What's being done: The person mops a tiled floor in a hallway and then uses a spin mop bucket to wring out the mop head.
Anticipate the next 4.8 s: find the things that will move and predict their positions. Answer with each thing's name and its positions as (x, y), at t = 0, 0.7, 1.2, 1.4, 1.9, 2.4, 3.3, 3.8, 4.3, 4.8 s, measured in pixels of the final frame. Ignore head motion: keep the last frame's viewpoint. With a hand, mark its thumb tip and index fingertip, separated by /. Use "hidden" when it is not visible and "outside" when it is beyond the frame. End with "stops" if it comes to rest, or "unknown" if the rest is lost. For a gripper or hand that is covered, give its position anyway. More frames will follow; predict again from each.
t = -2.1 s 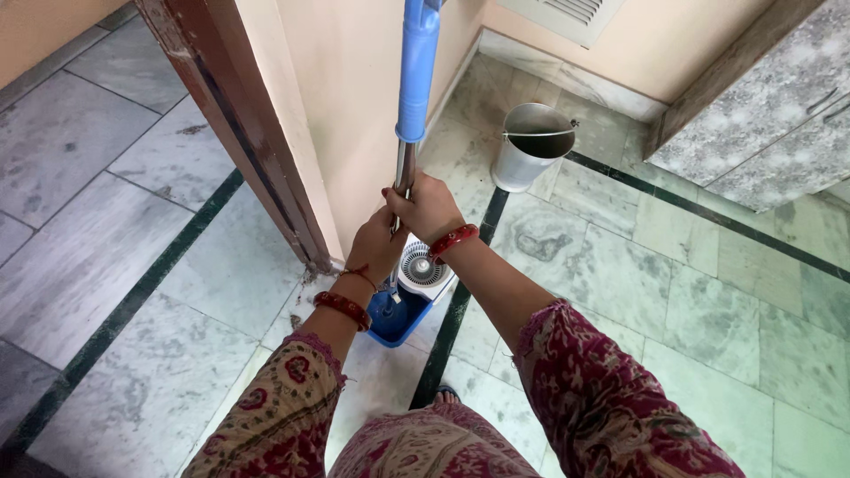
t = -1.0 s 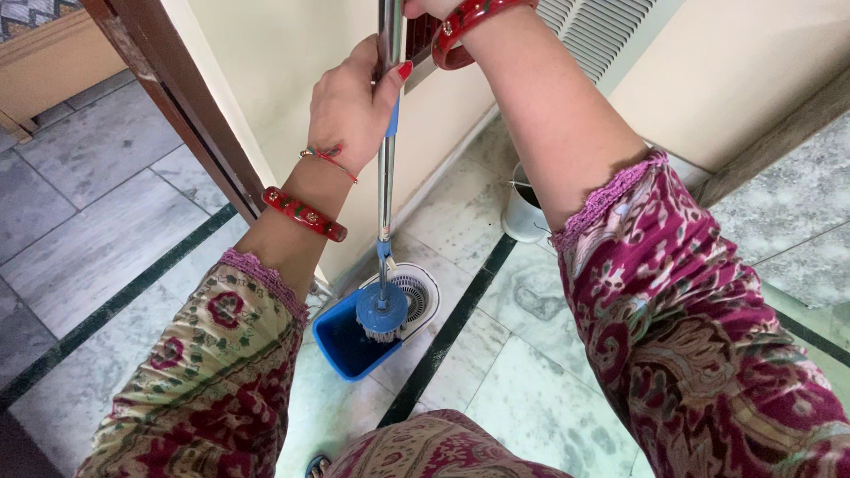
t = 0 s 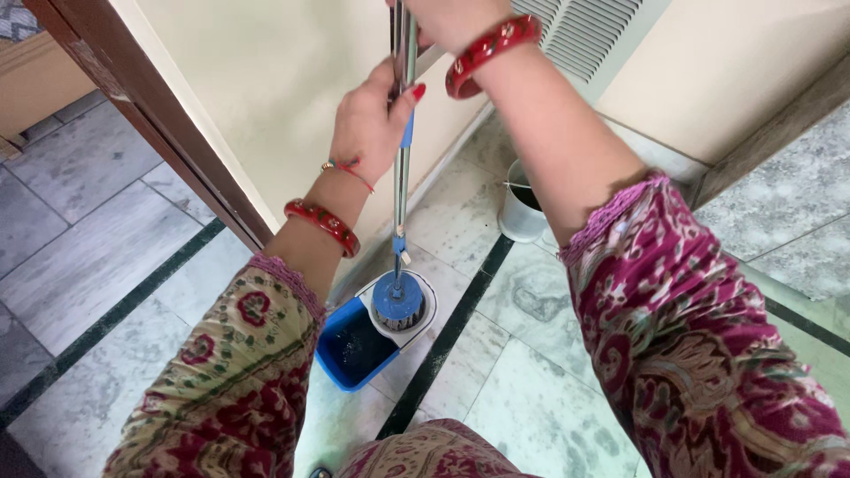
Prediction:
spin mop with steel handle and blue head: (404, 149) (412, 200) (405, 233) (424, 212) (408, 173) (416, 238) (436, 247) (430, 239) (442, 223) (472, 254)
left hand: (414, 90)/(401, 62) (444, 70)/(433, 58) (428, 140)/(409, 133) (441, 211)/(424, 205) (424, 48)/(405, 32) (431, 229)/(417, 223) (453, 242)/(439, 232) (461, 159)/(444, 150) (478, 133)/(464, 128) (481, 257)/(466, 249)

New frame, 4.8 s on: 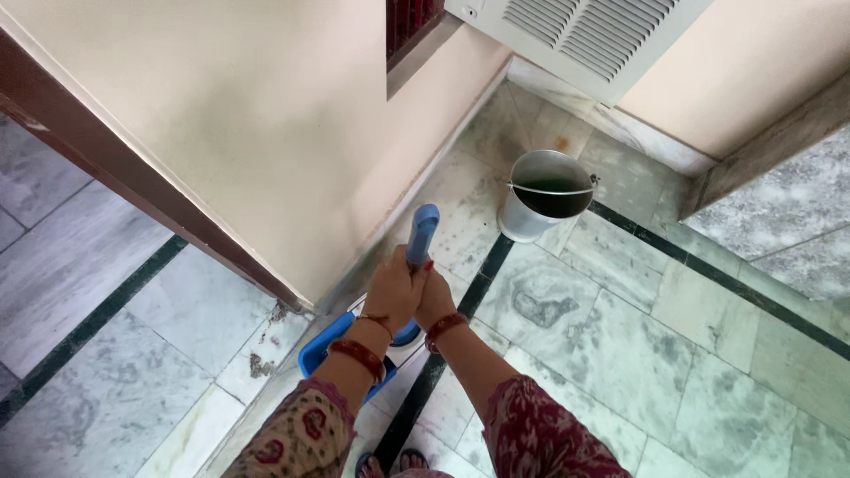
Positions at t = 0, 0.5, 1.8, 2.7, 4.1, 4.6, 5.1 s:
spin mop with steel handle and blue head: (417, 258) (377, 230) (379, 220) (365, 221) (293, 183) (276, 177) (275, 139)
left hand: (426, 260)/(410, 253) (389, 130)/(372, 127) (397, 223)/(381, 221) (379, 224)/(363, 222) (307, 214)/(298, 214) (319, 221)/(304, 218) (319, 219)/(298, 211)
right hand: (400, 271)/(403, 258) (359, 172)/(362, 150) (373, 245)/(379, 232) (358, 241)/(363, 227) (278, 204)/(292, 185) (228, 132)/(241, 111) (287, 186)/(294, 183)

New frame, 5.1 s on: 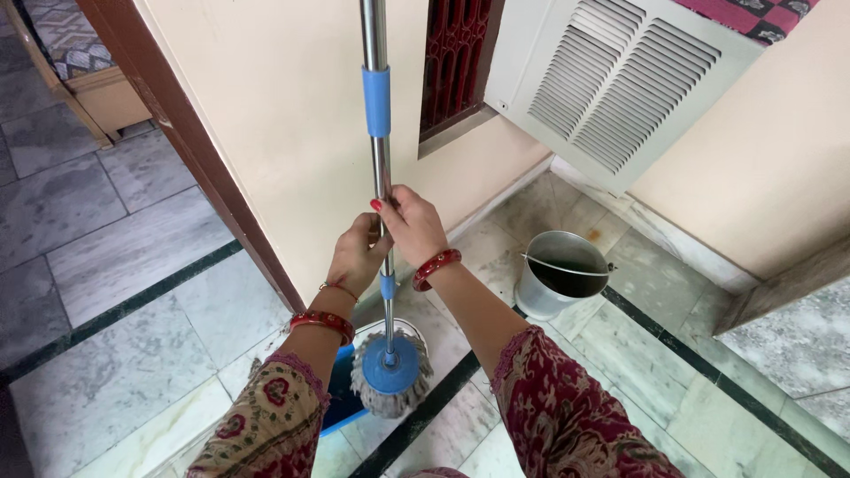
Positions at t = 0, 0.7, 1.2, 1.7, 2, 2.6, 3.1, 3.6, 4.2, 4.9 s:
spin mop with steel handle and blue head: (381, 166) (357, 217) (286, 202) (129, 321) outside outside hidden hidden hidden hidden
left hand: (391, 240)/(377, 229) (387, 258)/(370, 267) (312, 217)/(301, 212) (161, 282)/(152, 279) (26, 360)/(21, 354) outside outside outside outside unknown
right hand: (377, 203)/(382, 204) (345, 164)/(348, 158) (273, 212)/(284, 200) (99, 312)/(98, 291) outside outside unknown

